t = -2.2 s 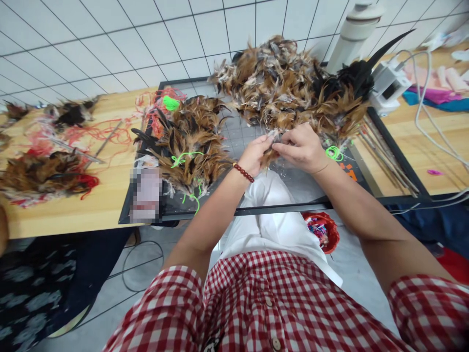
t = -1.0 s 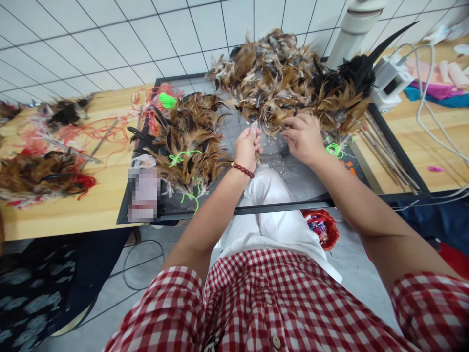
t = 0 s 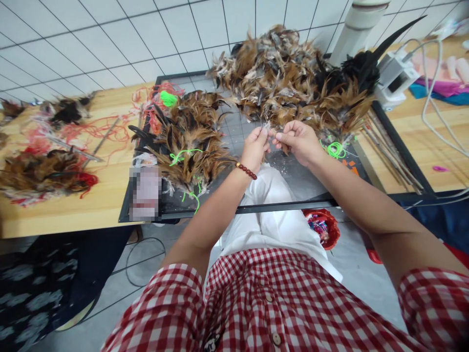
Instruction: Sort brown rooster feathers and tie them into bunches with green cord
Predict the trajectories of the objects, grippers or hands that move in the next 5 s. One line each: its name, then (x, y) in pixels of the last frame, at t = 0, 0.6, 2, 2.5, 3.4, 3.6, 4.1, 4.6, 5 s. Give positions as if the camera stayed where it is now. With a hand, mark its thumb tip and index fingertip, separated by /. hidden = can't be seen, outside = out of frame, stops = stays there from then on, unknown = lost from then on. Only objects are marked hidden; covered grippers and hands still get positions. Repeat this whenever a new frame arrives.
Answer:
brown feather bunch: (264, 140) (264, 139) (274, 144) (252, 137) (267, 138) (258, 136) (263, 135) (272, 139) (274, 142)
left hand: (270, 123)/(270, 133) (268, 120)/(268, 133) (284, 130)/(280, 144) (248, 117)/(256, 125) (272, 120)/(271, 136) (258, 115)/(263, 131) (267, 121)/(266, 135) (279, 123)/(275, 138) (285, 128)/(279, 142)
right hand: (274, 136)/(286, 132) (267, 144)/(274, 145) (279, 127)/(282, 134) (269, 141)/(265, 135) (274, 128)/(279, 130) (277, 138)/(277, 138) (275, 137)/(274, 138) (275, 128)/(275, 127) (274, 129)/(275, 136)

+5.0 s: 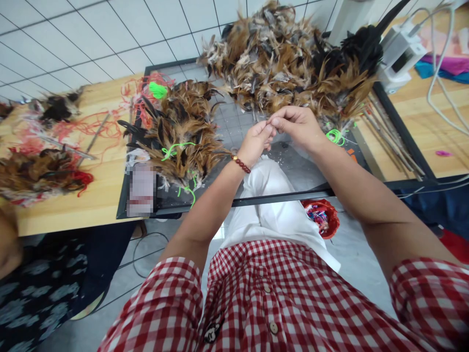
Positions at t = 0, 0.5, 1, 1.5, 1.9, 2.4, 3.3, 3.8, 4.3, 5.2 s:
brown feather bunch: (268, 132) (268, 132) (271, 132) (257, 125) (255, 126) (259, 125) (259, 123) (263, 124) (275, 140) (271, 134)
green cord: hidden hidden hidden (330, 136) (327, 121) (330, 86) (344, 125) (272, 122) (276, 134) (271, 126)
spare green cords: (335, 137) (335, 137) (335, 137) (332, 139) (328, 129) (343, 146) stops
left hand: (279, 116)/(274, 132) (271, 110)/(270, 130) (279, 115)/(278, 124) (260, 108)/(264, 118) (259, 105)/(261, 115) (261, 104)/(264, 118) (266, 105)/(265, 121) (266, 114)/(267, 125) (278, 136)/(274, 145) (270, 132)/(271, 139)
right hand: (267, 117)/(269, 125) (275, 111)/(268, 116) (275, 112)/(274, 121) (325, 124)/(320, 124) (326, 117)/(324, 120) (325, 79)/(341, 72) (355, 130)/(350, 136) (265, 128)/(275, 130) (268, 130)/(272, 134) (264, 132)/(274, 134)

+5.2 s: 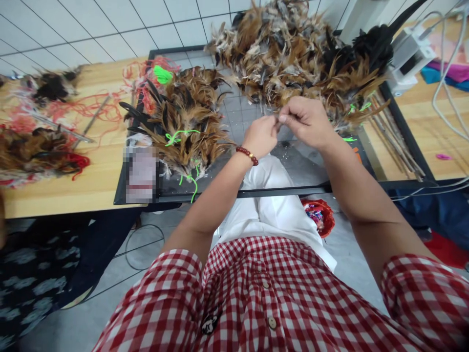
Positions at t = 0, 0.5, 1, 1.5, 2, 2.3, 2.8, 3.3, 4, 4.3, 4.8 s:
brown feather bunch: (276, 128) (271, 118) (267, 117) (271, 119) (277, 124) (277, 126) (278, 130) (276, 128) (272, 123) (270, 121) (274, 122)
green cord: (278, 119) (269, 108) (266, 110) (270, 111) (278, 110) (282, 116) (281, 119) (280, 118) (278, 113) (273, 112) (277, 114)
left hand: (275, 126)/(276, 133) (271, 99)/(272, 119) (274, 95)/(275, 116) (277, 101)/(278, 114) (288, 112)/(281, 128) (285, 127)/(281, 136) (281, 126)/(280, 136) (280, 115)/(279, 123) (277, 114)/(275, 115) (272, 107)/(276, 107) (275, 111)/(278, 109)
right hand: (272, 124)/(280, 127) (274, 121)/(273, 109) (270, 114)/(279, 113) (269, 110)/(281, 117) (279, 105)/(286, 111) (274, 118)/(285, 112) (277, 120)/(280, 116) (275, 124)/(287, 120) (274, 122)/(281, 128) (268, 121)/(278, 123) (276, 110)/(278, 115)

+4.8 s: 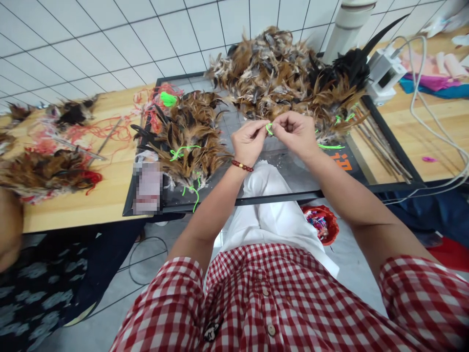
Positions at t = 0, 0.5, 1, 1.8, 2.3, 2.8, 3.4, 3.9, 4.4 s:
brown feather bunch: (267, 135) (266, 130) (267, 131) (260, 131) (259, 131) (256, 131) (226, 108) (196, 169) hidden
green cord: (269, 128) (266, 126) (263, 121) (260, 131) (260, 131) (258, 137) (226, 164) (199, 188) hidden
left hand: (267, 126)/(270, 123) (268, 120)/(268, 122) (249, 110)/(254, 118) (254, 109)/(258, 127) (253, 108)/(258, 125) (256, 112)/(254, 119) (225, 126)/(219, 123) (204, 182)/(205, 181) (245, 107)/(243, 101)
right hand: (267, 125)/(270, 129) (268, 125)/(268, 122) (269, 125)/(274, 129) (264, 129)/(273, 131) (261, 133)/(270, 135) (256, 145)/(271, 150) (268, 127)/(270, 136) (263, 133)/(267, 141) (270, 138)/(263, 137)

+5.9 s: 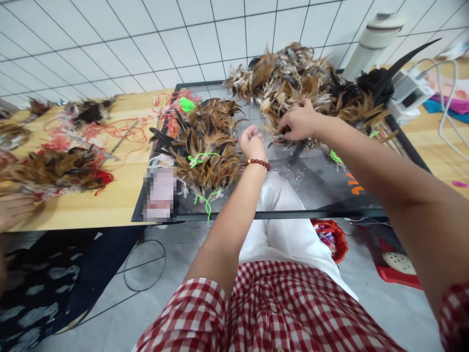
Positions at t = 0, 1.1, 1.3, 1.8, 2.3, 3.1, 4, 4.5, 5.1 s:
small brown feather bunch: hidden hidden hidden (277, 135) (287, 135) (273, 132) (285, 141) (285, 143) (272, 139)
left hand: (259, 136)/(256, 125) (263, 137)/(265, 127) (265, 138)/(268, 128) (274, 138)/(281, 131) (295, 133)/(288, 125) (276, 126)/(272, 124) (289, 134)/(286, 133) (289, 134)/(288, 137) (277, 123)/(274, 130)
right hand: (275, 131)/(280, 132) (304, 107)/(309, 94) (313, 114)/(311, 108) (302, 129)/(298, 130) (289, 130)/(288, 135) (291, 139)/(292, 141) (295, 128)/(289, 127) (290, 131)/(291, 134) (295, 142)/(296, 145)

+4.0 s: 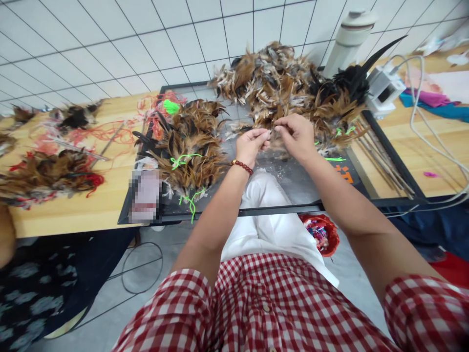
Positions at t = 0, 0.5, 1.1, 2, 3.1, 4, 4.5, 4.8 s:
small brown feather bunch: (267, 139) (267, 141) (254, 138) (268, 140) (263, 138) (258, 137) (268, 142) (269, 140)
left hand: (270, 132)/(267, 132) (270, 132)/(269, 135) (258, 122)/(256, 129) (274, 130)/(270, 136) (269, 123)/(266, 132) (262, 120)/(260, 127) unknown
right hand: (274, 126)/(271, 125) (270, 130)/(272, 132) (276, 140)/(278, 143) (266, 133)/(268, 133) (264, 140)/(274, 139) (267, 134)/(275, 138) (264, 131)/(274, 137) (269, 128)/(272, 127)

